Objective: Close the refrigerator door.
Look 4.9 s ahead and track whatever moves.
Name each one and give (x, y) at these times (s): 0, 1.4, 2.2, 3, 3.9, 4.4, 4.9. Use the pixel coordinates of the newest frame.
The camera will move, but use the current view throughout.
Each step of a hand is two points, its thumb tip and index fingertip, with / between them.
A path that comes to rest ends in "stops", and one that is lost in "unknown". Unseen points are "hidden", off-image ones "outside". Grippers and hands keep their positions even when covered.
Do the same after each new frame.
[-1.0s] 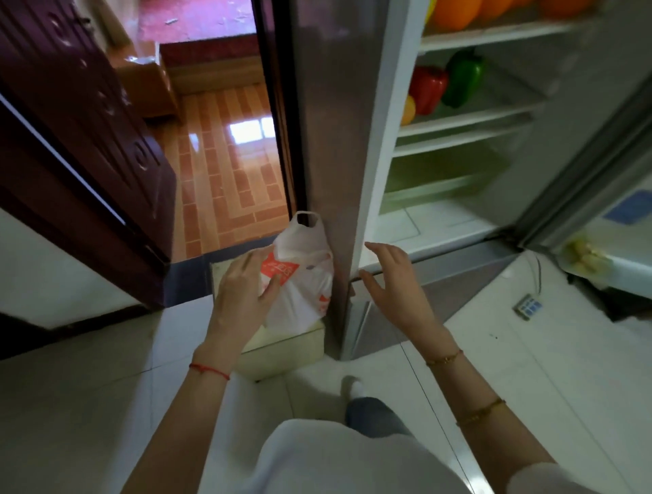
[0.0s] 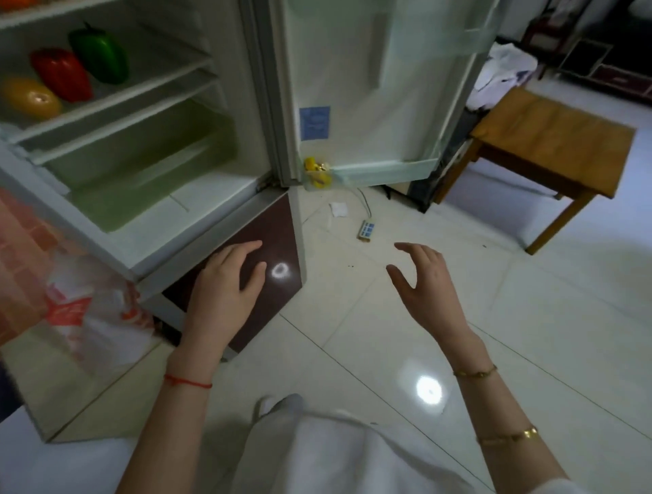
dark red refrigerator door: (372, 92) (372, 92) (304, 51) (313, 80) (256, 124) (212, 89) (168, 84)
left hand: (261, 265)/(258, 243) (458, 61)/(455, 24) (481, 81)/(464, 45) (523, 162)/(508, 123) (459, 261)/(435, 218) (355, 287)/(305, 260) (209, 288)/(146, 267)
right hand: (389, 269)/(396, 247) (500, 72)/(508, 57) (512, 66)/(514, 45) (545, 111)/(537, 103) (467, 205)/(469, 157) (359, 224)/(336, 185) (219, 228)/(186, 192)

